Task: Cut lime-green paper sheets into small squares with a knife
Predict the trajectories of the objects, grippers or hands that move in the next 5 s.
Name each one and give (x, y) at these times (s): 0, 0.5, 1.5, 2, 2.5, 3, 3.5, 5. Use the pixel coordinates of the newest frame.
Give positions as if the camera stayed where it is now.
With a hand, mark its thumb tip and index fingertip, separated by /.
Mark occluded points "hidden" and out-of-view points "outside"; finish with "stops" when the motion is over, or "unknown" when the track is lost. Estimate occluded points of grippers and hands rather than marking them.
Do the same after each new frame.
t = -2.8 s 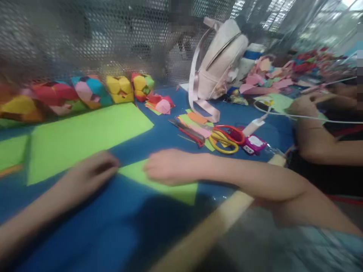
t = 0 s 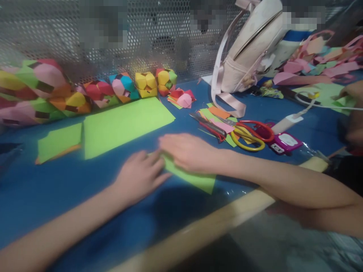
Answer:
folded lime-green paper: (188, 175) (186, 168) (148, 109) (155, 126) (161, 174) (159, 177) (163, 142) (163, 136)
left hand: (169, 175)/(161, 166) (158, 166)/(145, 168) (144, 138)/(134, 139) (150, 141)/(149, 141) (149, 162)/(155, 163) (142, 170)/(153, 165) (157, 159)/(156, 154) (152, 150)/(147, 146)
right hand: (175, 155)/(165, 149) (181, 155)/(182, 155) (177, 113)/(179, 110) (169, 136)/(175, 143) (169, 158)/(168, 157) (170, 167)/(167, 164) (175, 157)/(180, 165) (178, 151)/(187, 157)

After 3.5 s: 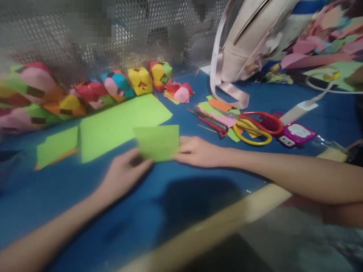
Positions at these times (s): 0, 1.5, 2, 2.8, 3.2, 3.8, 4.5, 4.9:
left hand: (152, 160)/(153, 155) (147, 151)/(143, 146) (150, 151)/(144, 146) (149, 153)/(142, 144) (150, 155)/(140, 149) (152, 153)/(156, 153) (142, 164)/(143, 170) (151, 159)/(156, 150)
right hand: (172, 157)/(178, 165) (175, 151)/(184, 157) (175, 151)/(183, 157) (177, 152)/(184, 155) (178, 152)/(183, 155) (169, 157)/(162, 159) (187, 152)/(183, 160) (196, 126)/(187, 128)

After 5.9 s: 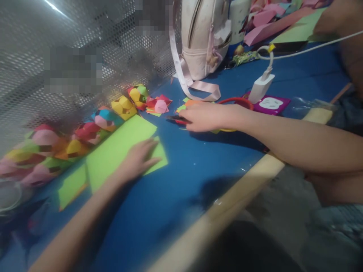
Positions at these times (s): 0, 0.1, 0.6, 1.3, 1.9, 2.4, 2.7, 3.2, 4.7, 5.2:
folded lime-green paper: (155, 157) (156, 157) (155, 164) (156, 163) (156, 165) (155, 166) (154, 167) (164, 170) stops
red utility knife: (180, 121) (179, 122) (168, 137) (174, 139) (180, 138) (179, 140) (182, 146) (189, 147) (193, 156) (193, 163)
left hand: (162, 159)/(157, 143) (162, 158)/(157, 143) (149, 154)/(145, 148) (153, 161)/(145, 148) (153, 163)/(142, 146) (145, 163)/(135, 153) (143, 165)/(132, 156) (159, 167)/(164, 157) stops
right hand: (187, 126)/(185, 123) (185, 127)/(182, 124) (178, 135)/(176, 135) (180, 140)/(180, 138) (190, 138)/(184, 139) (188, 141)/(182, 139) (190, 144)/(183, 145) (197, 145)/(190, 147) (203, 157)/(196, 161) (203, 165)/(198, 165)

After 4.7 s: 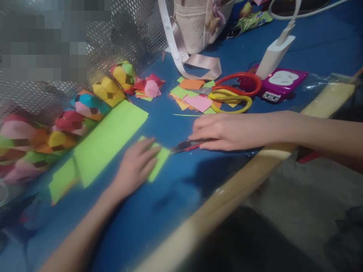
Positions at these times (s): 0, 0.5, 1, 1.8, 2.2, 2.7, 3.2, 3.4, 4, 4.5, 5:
folded lime-green paper: (157, 159) (157, 159) (157, 158) (158, 158) (159, 157) (159, 158) (157, 156) (156, 157) (149, 159) (142, 158) (147, 148)
red utility knife: (187, 146) (187, 153) (185, 159) (181, 171) (179, 174) (176, 177) (184, 128) (189, 127) (193, 118) (196, 110) (196, 110)
left hand: (154, 159)/(159, 149) (154, 159)/(159, 149) (154, 159)/(160, 149) (155, 158)/(161, 149) (155, 158)/(161, 149) (155, 159)/(161, 149) (153, 157)/(153, 143) (149, 155)/(151, 141) (142, 150)/(143, 140) (133, 151)/(138, 146) (142, 150)/(145, 149)
right hand: (199, 146)/(191, 150) (199, 155)/(193, 155) (203, 162)/(200, 162) (199, 175)/(201, 176) (197, 178)/(197, 179) (194, 181)/(197, 183) (197, 135)/(193, 132) (200, 132)/(199, 130) (172, 143)/(158, 147) (159, 145)/(142, 144) (153, 150)/(138, 139)

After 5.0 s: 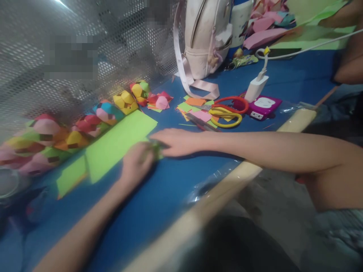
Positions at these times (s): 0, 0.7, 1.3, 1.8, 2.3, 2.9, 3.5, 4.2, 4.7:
left hand: (152, 151)/(153, 151) (152, 148)/(148, 143) (157, 150)/(157, 146) (157, 154)/(156, 162) (156, 155)/(156, 158) (152, 154)/(152, 170) (155, 153)/(151, 140) (156, 151)/(153, 139) (146, 146)/(141, 134)
right hand: (161, 151)/(149, 141) (157, 139)/(153, 138) (156, 127)/(153, 126) (148, 139)/(160, 138) (155, 132)/(154, 135) (155, 130)/(159, 134) (168, 108)/(168, 109) (163, 145)/(166, 141) (160, 142)/(154, 130)

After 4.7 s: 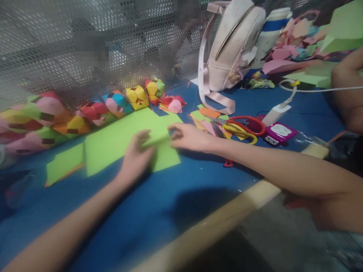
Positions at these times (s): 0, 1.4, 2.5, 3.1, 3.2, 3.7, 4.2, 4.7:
folded lime-green paper: (163, 149) (171, 160) stops
left hand: (155, 147)/(151, 133) (153, 153)/(155, 154) (157, 156)/(160, 155) stops
right hand: (170, 146)/(164, 132) (171, 156)/(174, 159) (177, 159)/(181, 163) (177, 161)/(181, 165) stops

